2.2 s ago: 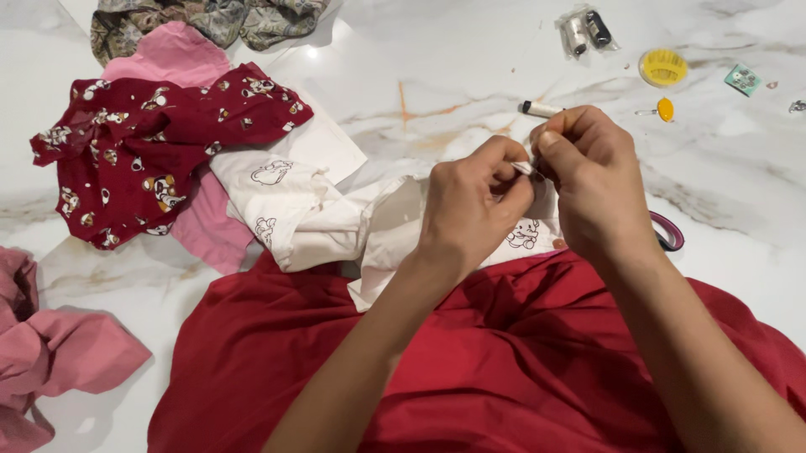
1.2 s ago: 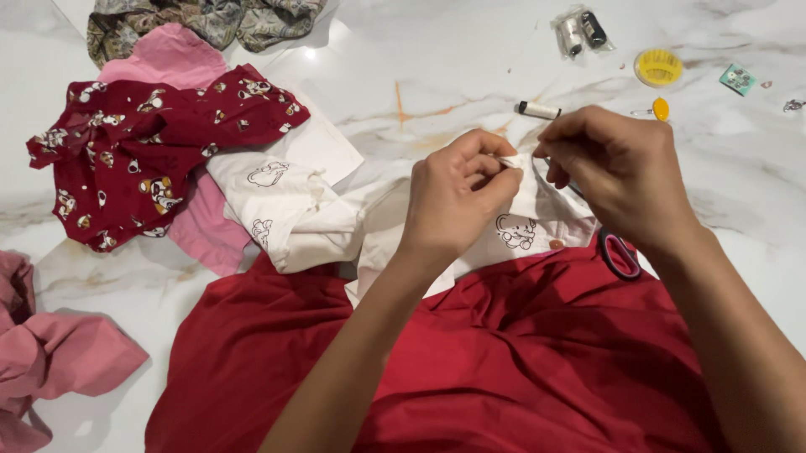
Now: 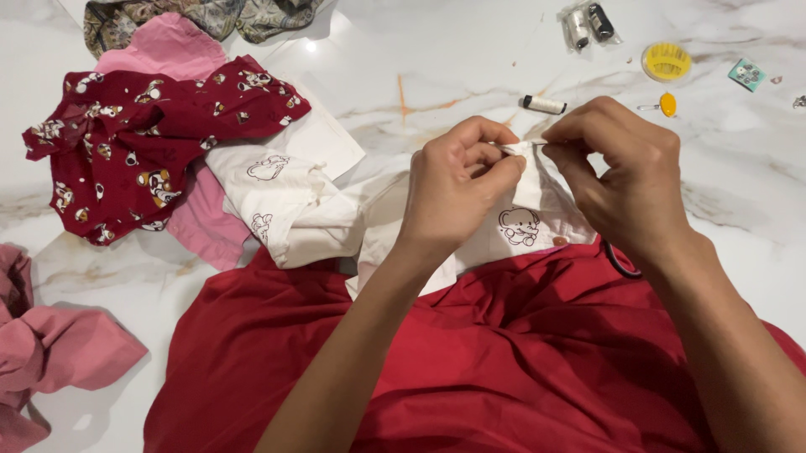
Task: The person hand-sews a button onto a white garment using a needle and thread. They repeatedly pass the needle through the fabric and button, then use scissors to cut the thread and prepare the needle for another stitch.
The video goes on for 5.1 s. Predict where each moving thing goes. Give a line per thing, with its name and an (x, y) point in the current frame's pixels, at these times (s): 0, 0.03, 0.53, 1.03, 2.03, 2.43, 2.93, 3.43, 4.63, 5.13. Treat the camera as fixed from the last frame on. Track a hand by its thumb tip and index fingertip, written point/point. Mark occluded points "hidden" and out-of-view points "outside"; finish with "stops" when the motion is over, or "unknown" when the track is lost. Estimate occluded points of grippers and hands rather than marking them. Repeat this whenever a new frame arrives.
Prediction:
sewing needle with white thread: (536, 142) (536, 141) (533, 140) (534, 136) (538, 143) (537, 144) (539, 136) (544, 141) (630, 56) (610, 55)
left hand: (517, 160)/(513, 148) (517, 160)/(514, 148) (515, 158)/(512, 147) (517, 157)/(514, 145) (519, 156)/(516, 140) (521, 156)/(521, 138) (515, 162)/(518, 140) (521, 159)/(521, 133) (518, 163)/(518, 143) (524, 175)/(533, 151)
right hand: (552, 141)/(552, 136) (552, 141)/(554, 136) (550, 142)/(550, 137) (547, 145)/(548, 137) (556, 143)/(554, 139) (554, 144)/(551, 140) (553, 144)/(551, 143) (563, 133)/(560, 129) (634, 63)/(647, 69) (619, 60)/(629, 67)

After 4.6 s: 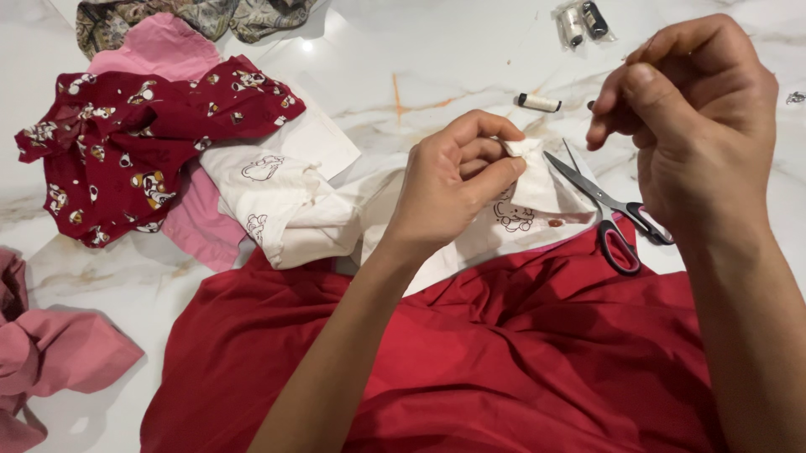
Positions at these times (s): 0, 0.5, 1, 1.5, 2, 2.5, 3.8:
sewing needle with white thread: (630, 57) (610, 55) (626, 64) (544, 168) (542, 172) stops
left hand: (517, 163)/(517, 143) (523, 175)/(532, 151) (528, 187)/(535, 164) (524, 176)/(526, 150) (522, 175)/(527, 148) (522, 177)/(527, 152) (524, 178)/(530, 156)
right hand: (633, 63)/(647, 69) (618, 61)/(629, 67) (634, 72)/(642, 67) (564, 184)/(561, 172) (560, 182)/(556, 171) (562, 182)/(553, 173) (551, 191)/(553, 186)

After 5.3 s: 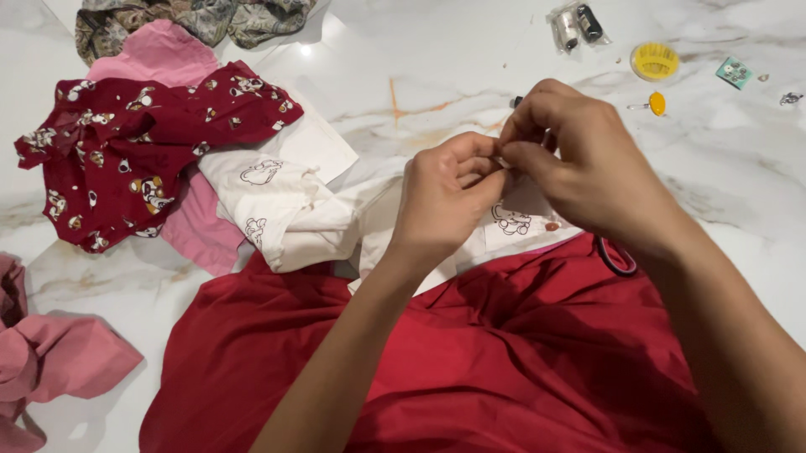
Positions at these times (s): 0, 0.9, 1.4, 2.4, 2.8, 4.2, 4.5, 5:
sewing needle with white thread: hidden (525, 114) (523, 134) (521, 135) (521, 135) (519, 139) (520, 149) (565, 81)
left hand: (502, 172)/(511, 159) (509, 174)/(518, 152) (509, 169)/(516, 147) (509, 161)/(515, 139) (511, 160)/(515, 139) (508, 156)/(513, 131) (503, 153)/(514, 131) (522, 166)/(517, 147)
right hand: (510, 146)/(510, 146) (545, 85)/(546, 90) (536, 136)/(535, 128) (526, 132)/(526, 130) (526, 128)/(524, 127) (525, 125)/(523, 124) (541, 168)/(509, 129) (587, 76)/(572, 70)

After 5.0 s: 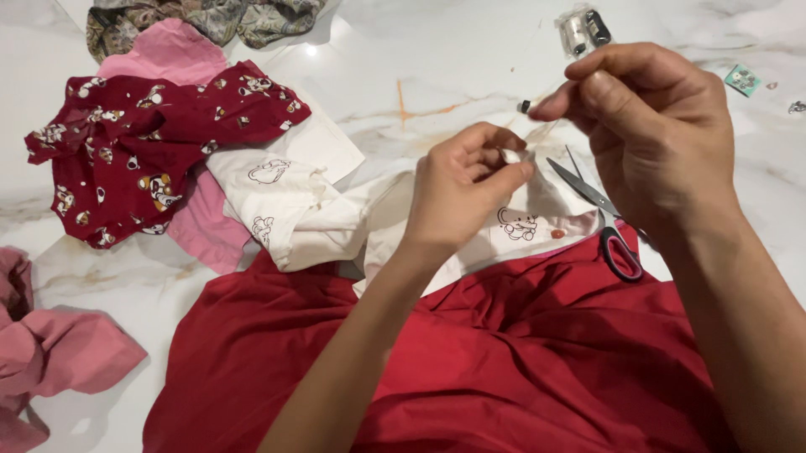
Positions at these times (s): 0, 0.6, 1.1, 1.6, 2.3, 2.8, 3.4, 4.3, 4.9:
sewing needle with white thread: (573, 82) (550, 106) hidden hidden (528, 128) stops
scissors with black and pink handles: (607, 209) (607, 209) (607, 209) (607, 209) (607, 209) (609, 202) (581, 160) (607, 159) (622, 179)
left hand: (528, 165)/(523, 147) (540, 175)/(548, 162) (441, 208)/(441, 203) (509, 205)/(509, 176) (496, 164)/(494, 148) (493, 163)/(479, 127) (512, 152)/(491, 119) (513, 151)/(494, 114) (485, 122)/(492, 116)
right hand: (595, 76)/(580, 70) (569, 103)/(553, 115) (621, 19)/(614, 28) (586, 106)/(584, 97) (595, 168)/(601, 150) (621, 246)/(629, 209) (552, 237)/(579, 154) (560, 214)/(583, 142) (615, 229)/(641, 194)

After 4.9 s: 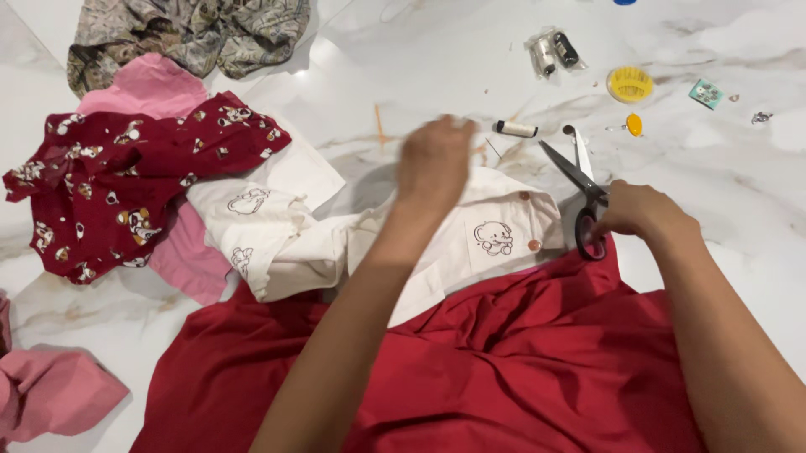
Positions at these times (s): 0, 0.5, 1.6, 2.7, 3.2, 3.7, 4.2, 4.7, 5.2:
sewing needle with white thread: (494, 148) hidden hidden hidden hidden (566, 113) (583, 97) (588, 94) (590, 101)
scissors with black and pink handles: (592, 191) (612, 140) stops
left hand: (457, 141)/(463, 135) (489, 167)/(488, 170) (475, 159)/(478, 161) (499, 148)/(500, 141) (534, 131)/(531, 114) (552, 124)/(553, 125) (567, 109)/(569, 112) stops
right hand: (592, 238)/(615, 203) (539, 183)/(540, 176) (540, 179)/(540, 172) (533, 163)/(535, 133) (541, 136)/(541, 111) (592, 99)/(588, 100) (584, 110)/(594, 103) (606, 111)/(604, 98) (613, 128)/(606, 122)

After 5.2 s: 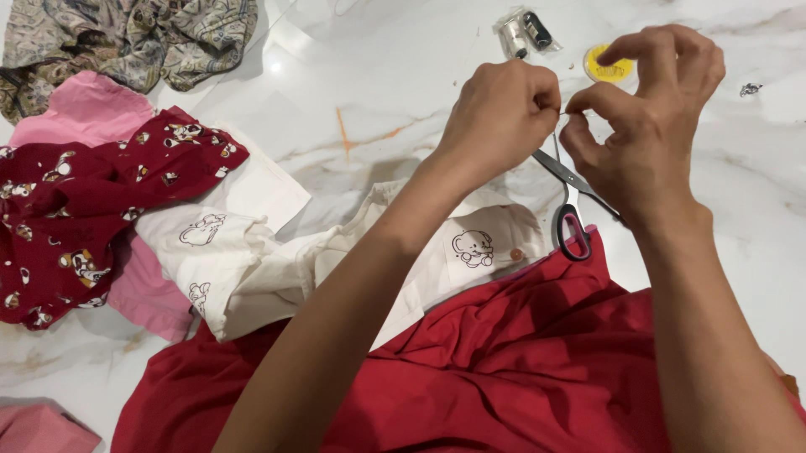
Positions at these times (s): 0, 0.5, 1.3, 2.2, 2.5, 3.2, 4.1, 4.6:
scissors with black and pink handles: (574, 182) (574, 182) (574, 182) (574, 182) (578, 185) (580, 173) (651, 76) (619, 95)
left hand: (547, 110)/(550, 112) (525, 112)/(531, 116) (544, 108)/(547, 112) (547, 126)/(548, 131) (537, 134)/(538, 134) (513, 138)/(530, 95) (533, 166)/(548, 138) (504, 169)/(533, 116)
right hand: (595, 129)/(587, 124) (622, 97)/(615, 105) (586, 114)/(587, 115) (591, 114)/(593, 112) (575, 226)/(599, 184) (598, 210)/(581, 174) (565, 135)/(591, 84) (582, 141)/(569, 112)

